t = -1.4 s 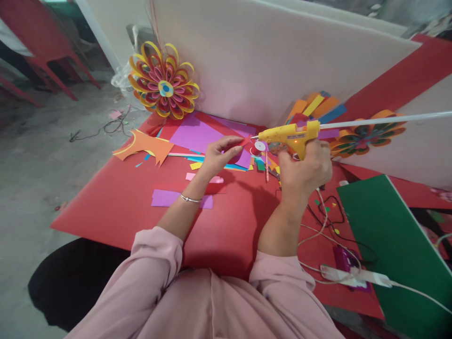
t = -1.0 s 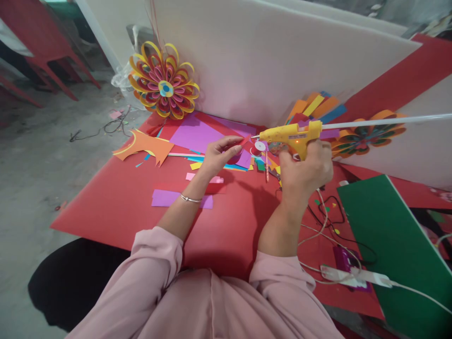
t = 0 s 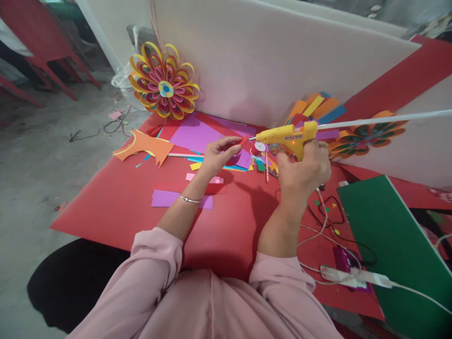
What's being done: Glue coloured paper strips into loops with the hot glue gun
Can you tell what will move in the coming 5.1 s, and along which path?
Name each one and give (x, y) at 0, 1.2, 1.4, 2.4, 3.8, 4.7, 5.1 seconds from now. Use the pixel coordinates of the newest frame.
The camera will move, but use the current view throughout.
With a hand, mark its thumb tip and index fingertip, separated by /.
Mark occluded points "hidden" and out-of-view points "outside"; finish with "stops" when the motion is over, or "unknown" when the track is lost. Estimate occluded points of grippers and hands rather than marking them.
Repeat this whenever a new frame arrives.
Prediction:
red and purple looped paper petal: (237, 149) (236, 146) (235, 147) (236, 156) (241, 158) stops

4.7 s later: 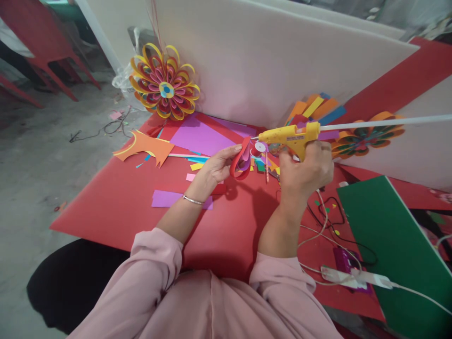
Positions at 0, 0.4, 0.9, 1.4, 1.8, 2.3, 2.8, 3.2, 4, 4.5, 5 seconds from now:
left hand: (245, 147)/(243, 149) (244, 146)/(242, 149) (243, 148)/(243, 149) (240, 146)/(243, 148) (247, 150)/(245, 146) (246, 146)/(242, 152) (248, 148)/(243, 155) (248, 147)/(243, 154) (245, 141)/(250, 148) (249, 147)/(248, 155) (236, 148)/(246, 147)

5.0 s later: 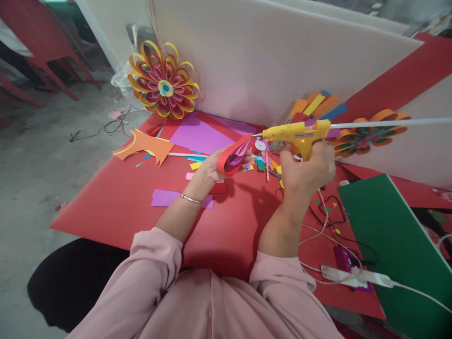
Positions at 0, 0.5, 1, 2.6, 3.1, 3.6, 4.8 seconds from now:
yellow hot glue gun: (299, 134) (298, 134) (297, 133) (288, 177) (260, 184) (274, 190) (279, 197)
red and purple looped paper petal: (234, 155) (234, 156) (233, 156) (230, 189) hidden hidden (232, 197)
left hand: (236, 147)/(246, 146) (235, 148)/(246, 147) (234, 149)/(243, 146) (235, 177)/(238, 179) unknown
right hand: (288, 150)/(299, 145) (288, 149)/(298, 144) (285, 149)/(296, 146) (285, 187)/(299, 184) (258, 193)/(267, 188) (273, 196)/(282, 198) (242, 190)/(244, 187)

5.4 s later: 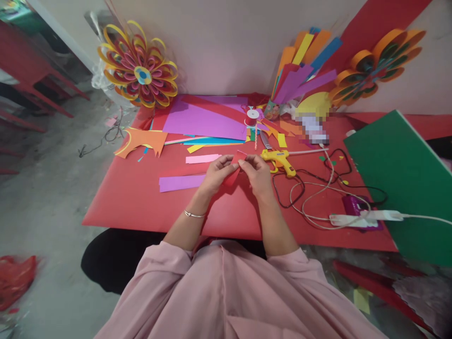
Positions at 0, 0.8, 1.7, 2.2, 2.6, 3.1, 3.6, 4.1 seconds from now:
red and purple looped paper petal: (233, 169) (223, 166) (229, 159) (229, 161) (227, 162) (229, 161) (210, 169) (171, 175)
left hand: (240, 164)/(238, 158) (223, 153)/(226, 155) (224, 151)/(228, 154) (231, 155)/(231, 156) (225, 154)/(230, 154) (230, 156)/(230, 156) (211, 161)/(211, 162) (169, 169)/(167, 168)
right hand: (239, 160)/(242, 160) (233, 167)/(235, 171) (237, 165)/(236, 166) (238, 164)/(236, 165) (237, 167)/(233, 166) (236, 166)/(233, 163) (215, 177)/(215, 172) (176, 185)/(182, 182)

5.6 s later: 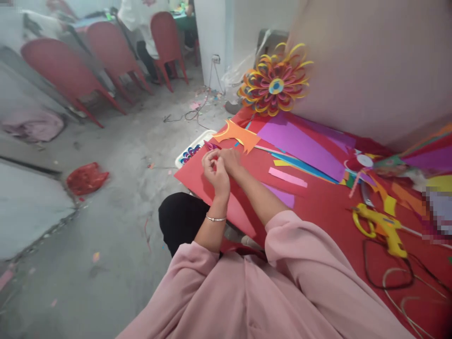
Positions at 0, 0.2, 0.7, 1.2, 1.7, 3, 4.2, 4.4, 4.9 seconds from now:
red paper strip: hidden hidden hidden hidden (281, 183) (292, 207) (282, 209) stops
purple paper strip: hidden hidden hidden hidden hidden (276, 192) (274, 193) (276, 194) (296, 214)
left hand: (218, 157)/(216, 152) (207, 160)/(202, 156) (206, 159)/(202, 155) (240, 159)/(243, 157) (262, 178)/(265, 176) (273, 192)/(274, 195) (275, 188)/(278, 188) (272, 188)/(277, 186) (296, 214)/(296, 216)
right hand: (215, 158)/(214, 155) (219, 155)/(219, 153) (214, 150)/(216, 149) (253, 164)/(250, 163) (297, 184)/(295, 181) (312, 210)/(306, 209) (301, 188)/(297, 196) (306, 177)/(302, 179) (322, 224)/(318, 216)

